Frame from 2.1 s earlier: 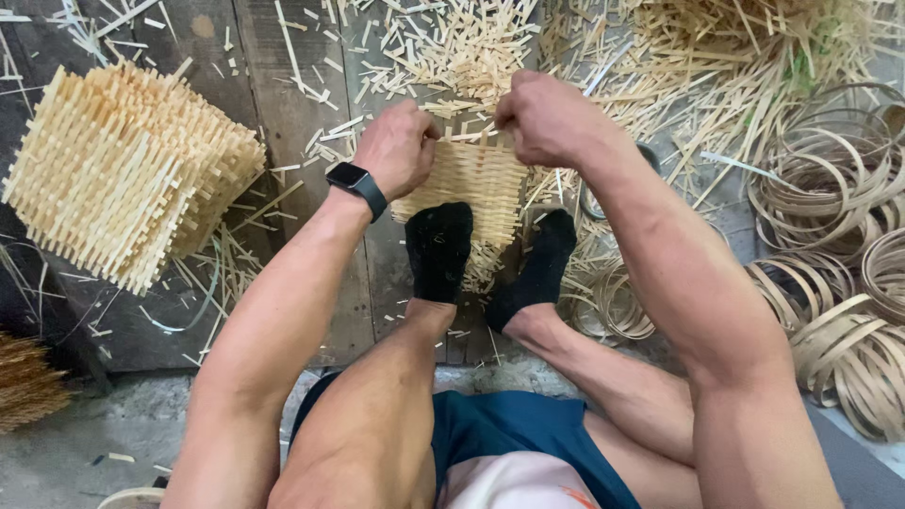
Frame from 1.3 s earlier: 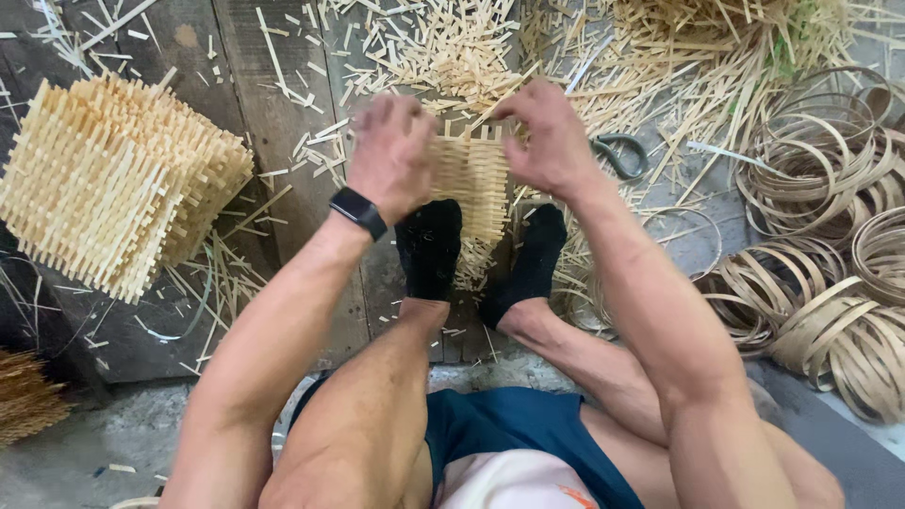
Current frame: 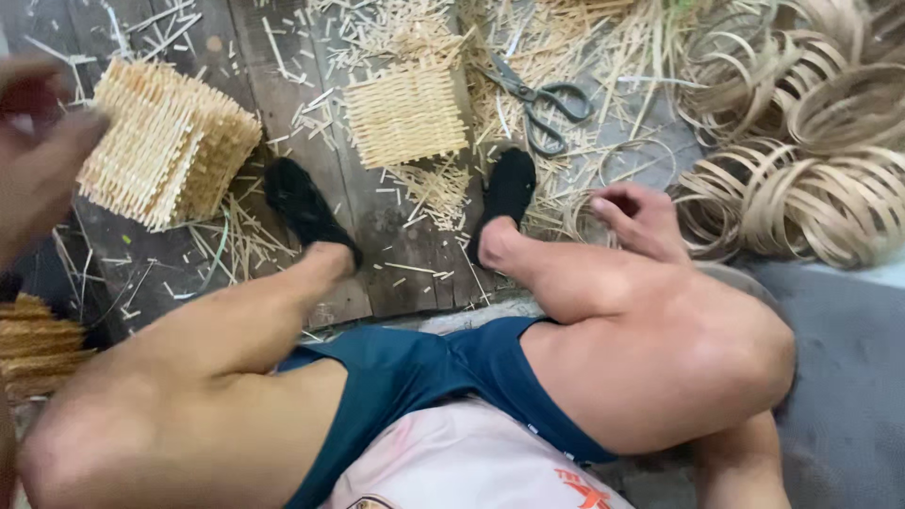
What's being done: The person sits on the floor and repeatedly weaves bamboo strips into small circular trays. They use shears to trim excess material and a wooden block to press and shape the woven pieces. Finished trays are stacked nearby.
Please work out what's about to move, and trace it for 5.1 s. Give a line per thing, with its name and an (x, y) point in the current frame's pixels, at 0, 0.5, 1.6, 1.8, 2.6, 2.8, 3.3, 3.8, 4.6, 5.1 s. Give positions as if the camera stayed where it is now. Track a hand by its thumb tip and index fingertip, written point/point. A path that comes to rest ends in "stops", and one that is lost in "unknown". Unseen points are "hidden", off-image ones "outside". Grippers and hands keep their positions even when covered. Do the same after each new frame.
bamboo ring: (638, 170) (638, 170) (638, 170) (638, 170) (638, 170) (638, 170) (607, 173) (556, 178) (441, 127) (428, 136)
left hand: (100, 126)/(67, 101) (368, 138)/(365, 141) (410, 170)/(409, 172) (409, 168)/(407, 171) (414, 167)/(411, 167) (414, 168)/(415, 169) (483, 181)/(481, 178) (509, 106)/(517, 106) (352, 67)/(388, 91) (380, 78)/(378, 104)
right hand: (588, 203)/(587, 195) (444, 112)/(452, 104) (444, 119)/(453, 111) (444, 119)/(453, 111) (451, 119)/(460, 111) (529, 111)/(539, 104) (667, 143)/(674, 142) (537, 105)/(564, 88) (440, 55)/(442, 51) (439, 76)/(449, 107)

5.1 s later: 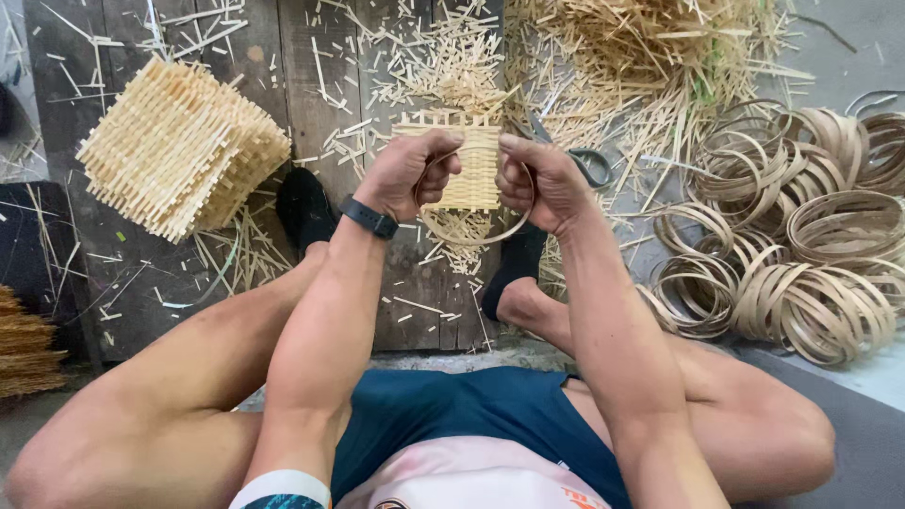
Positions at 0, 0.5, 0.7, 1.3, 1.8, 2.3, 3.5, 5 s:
bamboo ring: (475, 189) (463, 178) (461, 180) (439, 174) (436, 164) (439, 169) (452, 174) (448, 176)
left hand: (453, 135)/(449, 157) (434, 128)/(423, 152) (429, 127)/(418, 151) (401, 167)/(397, 157) (401, 161)/(394, 151) (404, 162)/(393, 155) (448, 121)/(443, 121) (440, 153)/(427, 124)
right hand: (511, 141)/(516, 169) (503, 119)/(521, 161) (497, 127)/(511, 158) (478, 164)/(483, 158) (477, 159)/(481, 153) (479, 164)/(486, 158) (447, 201)/(447, 205) (582, 94)/(587, 98)

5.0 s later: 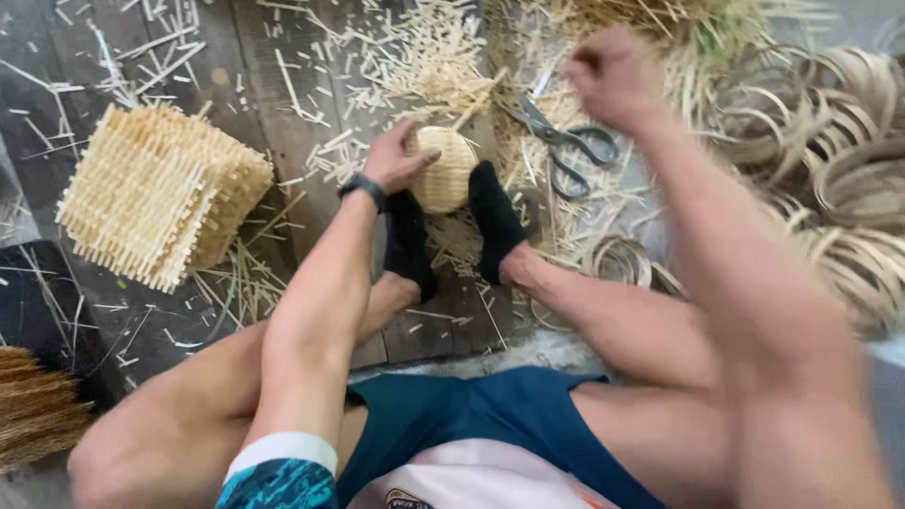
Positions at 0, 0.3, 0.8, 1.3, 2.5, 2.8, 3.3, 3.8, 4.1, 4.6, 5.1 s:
woven bamboo mat: (445, 170) (472, 155) (426, 125) (437, 110) (448, 124) (446, 126) (437, 120) (434, 120) (431, 122) (446, 120) hidden
bamboo ring: (443, 168) (459, 151) hidden hidden hidden hidden hidden hidden hidden hidden hidden
metal shears: (556, 140) (556, 140) (553, 149) (520, 151) (522, 148) (515, 151) (518, 148) (511, 148) (502, 145) (510, 148) (521, 144)
round wooden block: hidden (442, 138) (440, 160) (447, 151) (463, 160) (463, 161) (454, 158) stops
left hand: (426, 150)/(408, 120) (436, 180)/(443, 168) (465, 180)/(418, 129) (475, 175)/(433, 132) (465, 189)/(465, 139) (461, 191)/(473, 143) (457, 199)/(463, 145) (472, 188)/(449, 132) (465, 187)/(455, 131) (455, 183)/(446, 132) (473, 182)/(461, 139)
right hand: (566, 66)/(574, 69) (623, 165)/(627, 157) (570, 186)/(584, 157) (531, 178)/(553, 151) (553, 157)/(560, 144) (547, 152)/(558, 154) (548, 152)/(557, 146) (544, 153)/(555, 152) (527, 161)/(545, 145) (536, 157)/(546, 143) (535, 152)/(558, 153)

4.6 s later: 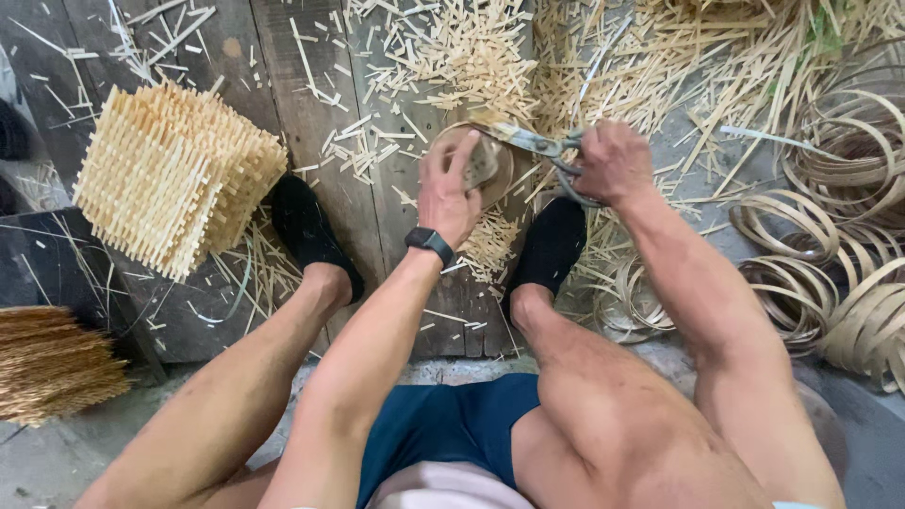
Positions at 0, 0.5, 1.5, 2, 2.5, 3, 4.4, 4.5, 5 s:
bamboo ring: hidden hidden (491, 176) (476, 171) (467, 176) hidden hidden hidden hidden
metal shears: (549, 147) (563, 141) (631, 108) stops
round wooden block: (477, 163) (472, 162) (492, 184) (475, 163) (467, 175) (488, 194) (493, 181) (481, 189) (471, 162)
woven bamboo mat: hidden hidden hidden hidden hidden hidden (155, 190) (155, 190) (165, 161)
left hand: (478, 187)/(472, 133) (498, 189)/(489, 142) (481, 141)/(481, 134) (435, 151)/(444, 146) (445, 195)/(452, 190) (465, 172)/(468, 158) (466, 167)/(478, 187) (457, 176)/(454, 167) (233, 159)/(108, 93)
right hand: (580, 157)/(594, 142) (580, 149)/(607, 153) (524, 162)/(532, 159) (520, 173)/(520, 172) (504, 178)/(510, 179) (474, 197)/(498, 172) (535, 174)/(506, 162) (517, 171)/(497, 175) (509, 172)/(500, 169)

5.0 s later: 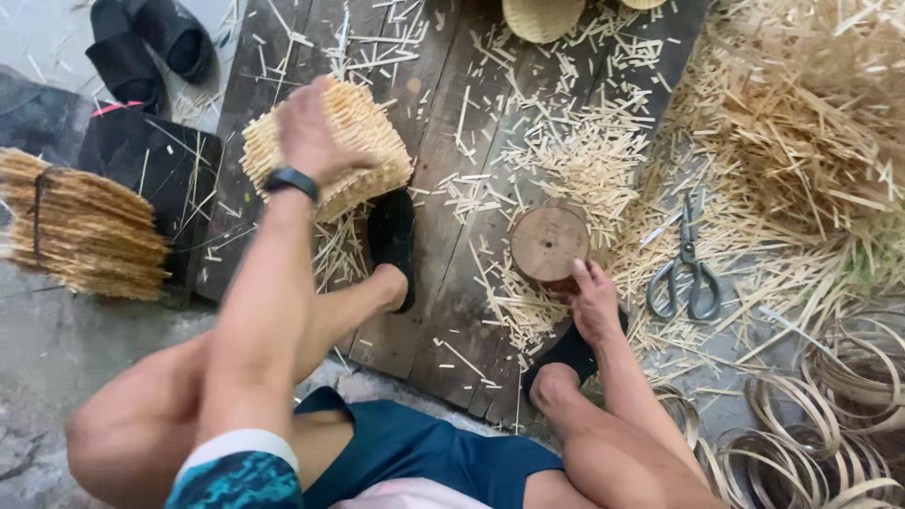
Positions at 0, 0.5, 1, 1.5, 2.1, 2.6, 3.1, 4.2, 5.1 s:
woven bamboo mat: (322, 141) (330, 145) (497, 177) (547, 249) (545, 242) stops
bamboo ring: hidden hidden hidden hidden hidden hidden (786, 367) (609, 336) (572, 349)
left hand: (375, 162)/(319, 80) (274, 157)/(269, 161) (438, 167)/(435, 166) (507, 243)/(493, 215) (521, 277)/(516, 278) (510, 281)/(511, 283) (532, 308)/(528, 299) (613, 258)/(619, 266) (557, 235)/(562, 288)
right hand: (577, 264)/(567, 259) (587, 270)/(576, 276) (614, 261)/(592, 255) (573, 268)/(581, 265) (571, 262)/(582, 259) (687, 291)/(710, 287) (720, 357)/(739, 360) (623, 395)/(641, 382) (564, 290)/(578, 287)

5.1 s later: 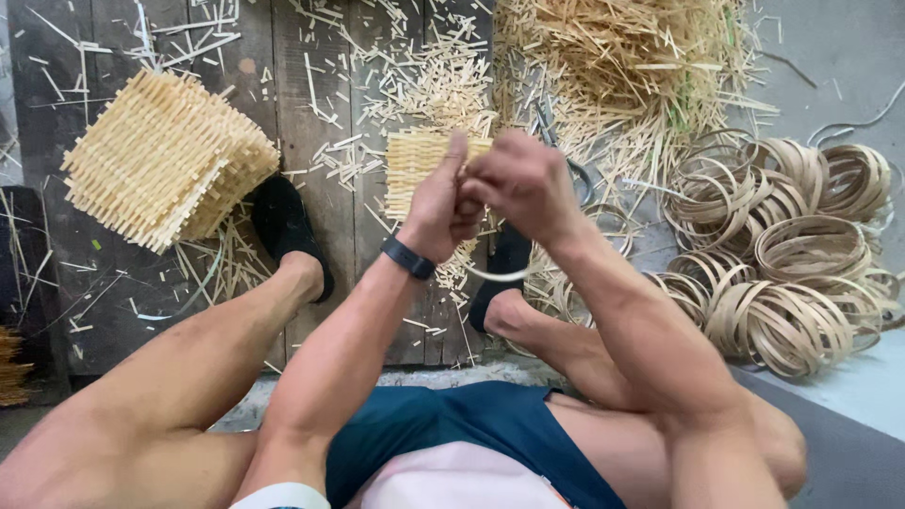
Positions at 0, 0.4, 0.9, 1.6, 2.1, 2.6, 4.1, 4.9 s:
woven bamboo mat: (421, 170) (421, 170) (421, 170) (421, 170) (421, 170) (421, 170) (447, 157) (446, 169)
bamboo ring: (498, 226) (465, 173) (454, 185) (438, 164) (434, 167) (429, 166) (442, 161) (447, 166)
left hand: (447, 133)/(469, 181) (394, 112)/(419, 119) (418, 133)/(402, 156) (387, 136)/(392, 141) (394, 163)/(392, 153) (394, 163)/(387, 153) (435, 118)/(433, 116) (440, 125)/(435, 131)
right hand: (471, 174)/(482, 165) (538, 118)/(508, 150) (497, 129)/(518, 168) (484, 151)/(480, 147) (469, 166)/(474, 159) (466, 162)/(470, 158) (431, 202)/(434, 207) (476, 141)/(484, 164)

